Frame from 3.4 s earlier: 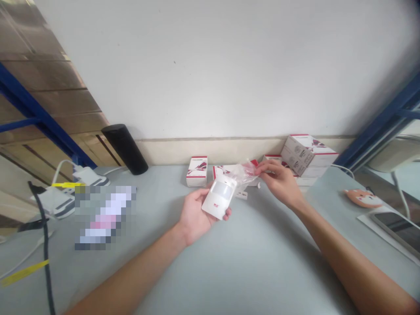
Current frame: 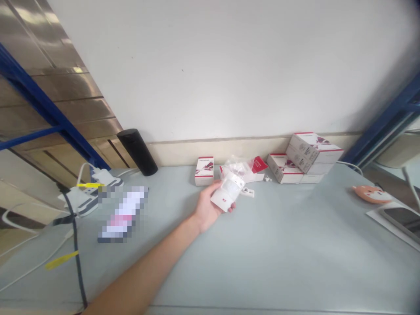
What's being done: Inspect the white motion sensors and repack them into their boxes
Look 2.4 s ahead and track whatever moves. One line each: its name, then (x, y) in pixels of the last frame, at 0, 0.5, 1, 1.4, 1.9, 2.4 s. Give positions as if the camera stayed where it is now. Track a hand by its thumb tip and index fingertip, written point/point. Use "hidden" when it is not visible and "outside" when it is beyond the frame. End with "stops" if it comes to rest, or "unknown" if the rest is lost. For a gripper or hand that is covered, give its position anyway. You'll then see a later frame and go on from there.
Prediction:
white motion sensor: (227, 192) (227, 193) (226, 190) (229, 193) (240, 192) (240, 193)
left hand: (222, 184)/(229, 184) (223, 184)/(230, 185) (224, 184)/(229, 182) (228, 187)/(227, 180) (237, 199)/(237, 187) (239, 207)/(238, 184)

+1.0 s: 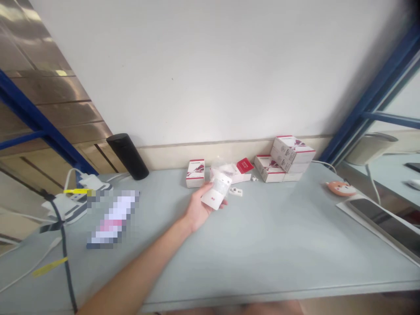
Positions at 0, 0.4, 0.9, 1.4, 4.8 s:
white motion sensor: (216, 191) (218, 194) (228, 193) (229, 193) (227, 196)
clear plastic bag: (224, 171) (224, 171) (224, 171) (224, 171) (226, 191)
black cable with yellow tag: (66, 257) (66, 257) (66, 257) (66, 257) (30, 245)
left hand: (214, 185)/(218, 184) (217, 188)/(217, 182) (226, 199)/(226, 188) (227, 206)/(226, 185) (85, 223)/(64, 224)
right hand: (227, 300)/(214, 301) (224, 190)/(226, 183) (231, 198)/(237, 192) (235, 205)/(236, 196) (231, 207)/(240, 205)

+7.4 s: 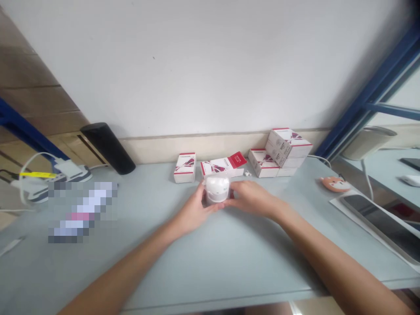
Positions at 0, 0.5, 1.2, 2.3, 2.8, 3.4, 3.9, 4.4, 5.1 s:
white motion sensor: (217, 190) (219, 192) (218, 189) (220, 192) (218, 190) (218, 189) (217, 189) (206, 187) (218, 192)
clear plastic bag: (217, 184) (219, 186) (219, 184) (220, 188) (218, 185) (218, 185) (217, 185) (208, 184) (224, 188)
left hand: (224, 203)/(216, 180) (223, 202)/(219, 186) (223, 202)/(219, 183) (220, 207)/(221, 185) (219, 201)/(218, 182) (216, 199)/(217, 186) (215, 198)/(217, 188) (210, 190)/(210, 181) (216, 203)/(214, 185)
right hand: (221, 203)/(228, 201) (221, 206)/(229, 202) (222, 203)/(231, 199) (222, 208)/(228, 199) (224, 203)/(229, 198) (220, 205)/(228, 198) (219, 207)/(226, 199) (217, 210)/(219, 196) (233, 173)/(234, 169)

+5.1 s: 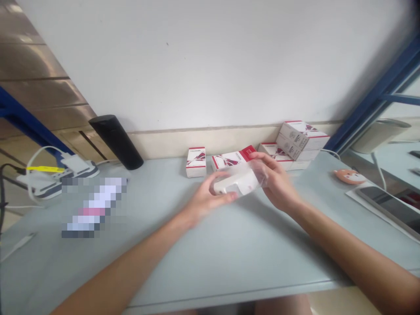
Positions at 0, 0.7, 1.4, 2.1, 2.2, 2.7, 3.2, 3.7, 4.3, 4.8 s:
white motion sensor: (236, 183) (231, 186) (229, 185) (228, 169) (227, 169) (220, 185) (237, 169) (290, 133) hidden hidden
clear plastic bag: (243, 179) (235, 180) (233, 182) (231, 168) (230, 168) (223, 185) (238, 168) (292, 131) hidden hidden
red and white sensor box: (231, 161) (231, 161) (231, 161) (231, 161) (231, 161) (231, 161) (231, 161) (243, 149) (229, 196) (220, 182)
left hand: (237, 194)/(230, 177) (235, 195)/(228, 174) (230, 193)/(228, 173) (217, 175)/(237, 172) (228, 182)/(235, 173) (212, 166)/(216, 187) (228, 148)/(236, 168) (248, 158)/(239, 146) (222, 175)/(234, 181) (211, 171)/(218, 166)
right hand: (253, 163)/(252, 160) (245, 168)/(247, 173) (242, 169)/(244, 178) (244, 170)/(247, 181) (244, 170)/(249, 182) (236, 193)/(246, 190) (242, 194)/(245, 146) (280, 141)/(302, 125) (254, 172)/(239, 169) (243, 179)/(240, 173)

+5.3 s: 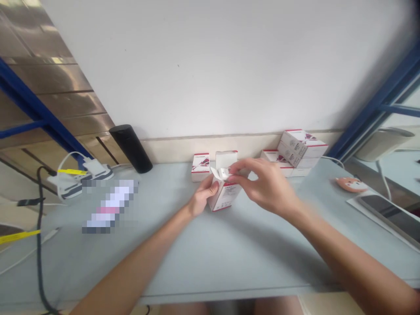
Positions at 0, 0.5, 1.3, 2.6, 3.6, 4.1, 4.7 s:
red and white sensor box: (224, 191) (222, 190) (228, 187) (223, 185) (225, 186) (218, 177) (217, 169)
left hand: (220, 182)/(229, 175) (217, 181)/(228, 175) (215, 182)/(204, 154) (220, 179)/(222, 171) (220, 182)/(222, 165) (203, 166)/(205, 163) (198, 179)/(202, 166)
right hand: (234, 175)/(235, 176) (233, 171)/(225, 171) (259, 168)/(254, 162) (232, 176)/(225, 171) (236, 175)/(232, 175) (223, 195)/(229, 161) (225, 183)/(216, 174)

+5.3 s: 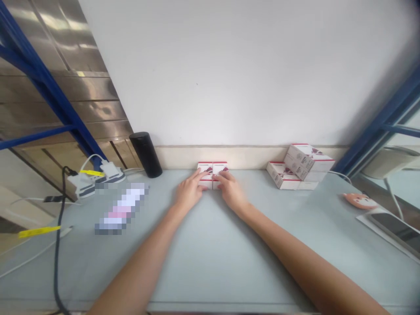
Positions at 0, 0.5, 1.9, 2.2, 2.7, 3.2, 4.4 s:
red and white sensor box: (282, 176) (282, 176) (262, 179) (258, 185) (246, 188) (250, 192) (264, 200)
left hand: (202, 187)/(208, 174) (201, 187)/(208, 174) (236, 205)/(247, 201) (234, 202)/(242, 193) (241, 199)/(235, 179) (248, 205)/(249, 195) (245, 210)/(268, 212)
right hand: (225, 186)/(213, 179) (224, 187)/(212, 179) (266, 179)/(261, 173) (257, 190)/(255, 178) (256, 189)/(246, 179) (258, 194)/(255, 191) (261, 181)/(267, 199)

